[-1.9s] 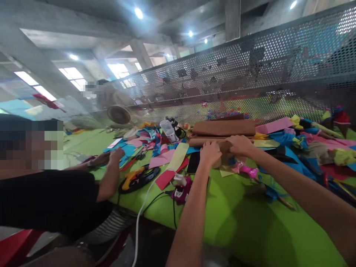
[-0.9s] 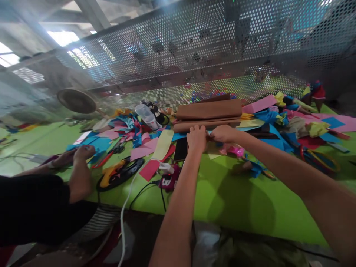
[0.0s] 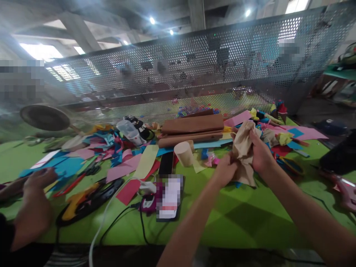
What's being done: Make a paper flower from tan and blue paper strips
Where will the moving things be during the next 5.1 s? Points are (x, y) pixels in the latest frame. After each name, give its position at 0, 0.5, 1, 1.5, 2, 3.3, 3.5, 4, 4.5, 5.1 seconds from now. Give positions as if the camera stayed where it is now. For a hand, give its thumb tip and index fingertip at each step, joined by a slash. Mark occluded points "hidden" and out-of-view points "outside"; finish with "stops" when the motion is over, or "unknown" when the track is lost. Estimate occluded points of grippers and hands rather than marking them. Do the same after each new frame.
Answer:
tan tissue piece: (244, 141) (253, 141) (251, 148) (240, 139) (227, 148) (239, 153) (251, 152) (251, 153) (248, 159) (242, 165)
tan tissue piece: hidden (238, 181) (215, 163) (206, 164) stops
small brown paper cone: (227, 179) (227, 179) (227, 179) (227, 179) (227, 179) (227, 179) (231, 178) (223, 169) (228, 170) (224, 170)
left hand: (239, 163)/(242, 156) (243, 170)/(239, 176) (221, 154)/(217, 142) (242, 156)/(240, 146) (225, 149)/(226, 143) (221, 146)/(222, 140) (234, 173)/(230, 164) (227, 172)/(226, 168) (231, 174)/(230, 170) (232, 173)/(231, 167)
right hand: (248, 129)/(236, 130) (247, 134)/(247, 141) (250, 141)/(243, 141) (237, 143)/(228, 130) (241, 148)/(236, 140) (236, 155)/(230, 149) (249, 149)/(243, 146) (253, 152)/(251, 152) (249, 159)/(245, 159) (241, 165)/(236, 163)

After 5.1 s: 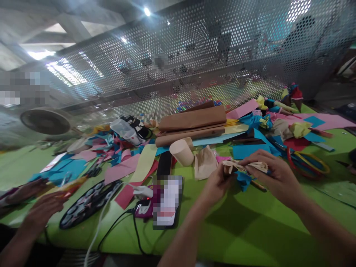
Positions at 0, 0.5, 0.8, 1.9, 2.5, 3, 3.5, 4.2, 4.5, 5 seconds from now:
tan tissue piece: (249, 167) (249, 176) (246, 181) (235, 168) (229, 168) hidden hidden hidden hidden hidden
small brown paper cone: (227, 171) (233, 174) (234, 176) (229, 172) (230, 172) (228, 168) (228, 170) (228, 172) (228, 171) (229, 174)
left hand: (237, 175)/(236, 168) (236, 182)/(236, 174) (237, 185)/(236, 178) (240, 180)/(237, 171) (235, 183)/(236, 171) (236, 176)/(233, 165) (234, 180)/(231, 170) (230, 181)/(233, 168) (235, 180)/(232, 170) (231, 183)/(234, 171)
right hand: (248, 167)/(240, 165) (240, 176)/(236, 181) (239, 182)/(239, 186) (239, 170)/(233, 164) (233, 180)/(230, 177) (238, 175)/(230, 166) (235, 178)/(230, 173) (233, 181)/(228, 176) (234, 180)/(228, 176) (234, 182)/(231, 181)

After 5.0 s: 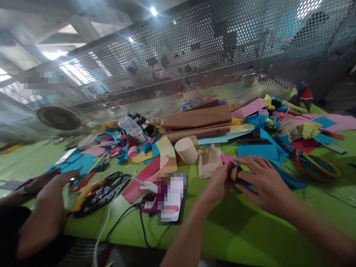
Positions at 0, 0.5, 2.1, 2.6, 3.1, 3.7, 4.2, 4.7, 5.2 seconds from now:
small brown paper cone: (234, 174) hidden hidden (234, 173) (233, 172) (233, 173) (224, 184) (229, 188) (229, 188)
right hand: (239, 181)/(236, 180) (240, 179)/(239, 179) (240, 179)/(236, 176) (239, 179)/(236, 178) (238, 181)/(234, 176) (240, 176)/(236, 176) (234, 186)/(228, 185) (241, 172)/(232, 165) (241, 172)/(232, 163)

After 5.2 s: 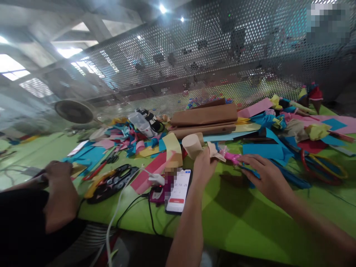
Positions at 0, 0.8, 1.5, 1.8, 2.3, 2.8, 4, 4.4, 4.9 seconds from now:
tan tissue piece: (215, 153) (244, 157) (244, 159) (247, 161) (241, 160) (244, 164) (243, 156) (251, 157) (265, 156)
small brown paper cone: (232, 179) (232, 179) (232, 179) (232, 179) (232, 179) (232, 179) (232, 179) (232, 179) (229, 171)
left hand: (215, 159)/(214, 155) (238, 166)/(239, 162) (231, 162)/(232, 154) (233, 163)/(235, 157) (229, 156)/(223, 154) (226, 159)/(227, 160) (232, 160)/(230, 152) (240, 171)/(238, 156) (230, 180)/(233, 174)
right hand: (246, 169)/(238, 159) (256, 160)/(251, 146) (253, 159)/(252, 149) (257, 157)/(255, 149) (257, 158)/(255, 152) (261, 156)/(259, 155) (266, 149)/(257, 142) (253, 159)/(253, 158) (262, 156)/(267, 154)

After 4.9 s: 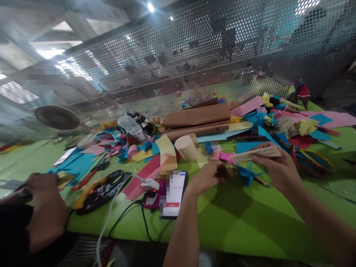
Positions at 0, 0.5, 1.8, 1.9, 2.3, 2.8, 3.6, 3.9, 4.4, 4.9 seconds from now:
tan tissue piece: (256, 155) (251, 174) (247, 172) (249, 172) (249, 171) (250, 172) (241, 173) (234, 170) hidden hidden
small brown paper cone: (221, 172) (225, 165) (231, 171) (231, 172) (232, 172) (236, 174) (234, 172) (232, 169) stops
left hand: (225, 180)/(227, 173) (232, 174)/(229, 165) (237, 181)/(236, 173) (236, 180)/(231, 177) (234, 179)/(229, 176) (235, 181)/(237, 176) (248, 183)/(242, 174) (247, 181)/(240, 170) (243, 182)/(242, 166) (244, 181)/(237, 165)
right hand: (254, 155)/(259, 152) (244, 174)/(236, 164) (240, 169)/(234, 173) (240, 169)/(236, 172) (242, 169)/(237, 171) (246, 172)/(239, 163) (244, 170)/(239, 171) (240, 175)/(232, 169) (237, 177)/(232, 173) (239, 172)/(234, 169)

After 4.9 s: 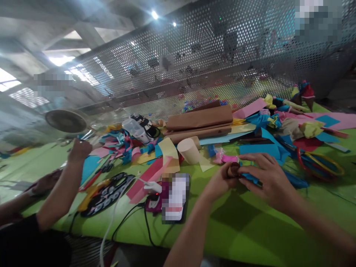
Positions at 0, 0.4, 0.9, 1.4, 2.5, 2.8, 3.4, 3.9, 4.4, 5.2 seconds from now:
small brown paper cone: (234, 171) (234, 172) (236, 173) (235, 173) (232, 172) (232, 172) (232, 172) (236, 178) (221, 162) (224, 163)
crumpled blue paper: (251, 179) (251, 179) (251, 179) (251, 179) (251, 179) (251, 179) (251, 179) (251, 179) (251, 179) (241, 163)
left hand: (247, 185)/(240, 168) (248, 186)/(243, 166) (248, 186)/(242, 171) (247, 187)/(243, 170) (246, 184)/(241, 166) (245, 184)/(239, 168) (246, 184)/(239, 172) (245, 190)/(244, 171) (233, 166)/(229, 163) (237, 167)/(234, 164)
right hand: (243, 175)/(238, 173) (241, 180)/(236, 175) (244, 178)/(243, 178) (241, 181)/(239, 178) (241, 180)/(233, 172) (242, 179)/(234, 172) (242, 181)/(234, 175) (239, 182)/(237, 183) (251, 163)/(247, 158) (249, 167)/(249, 166)

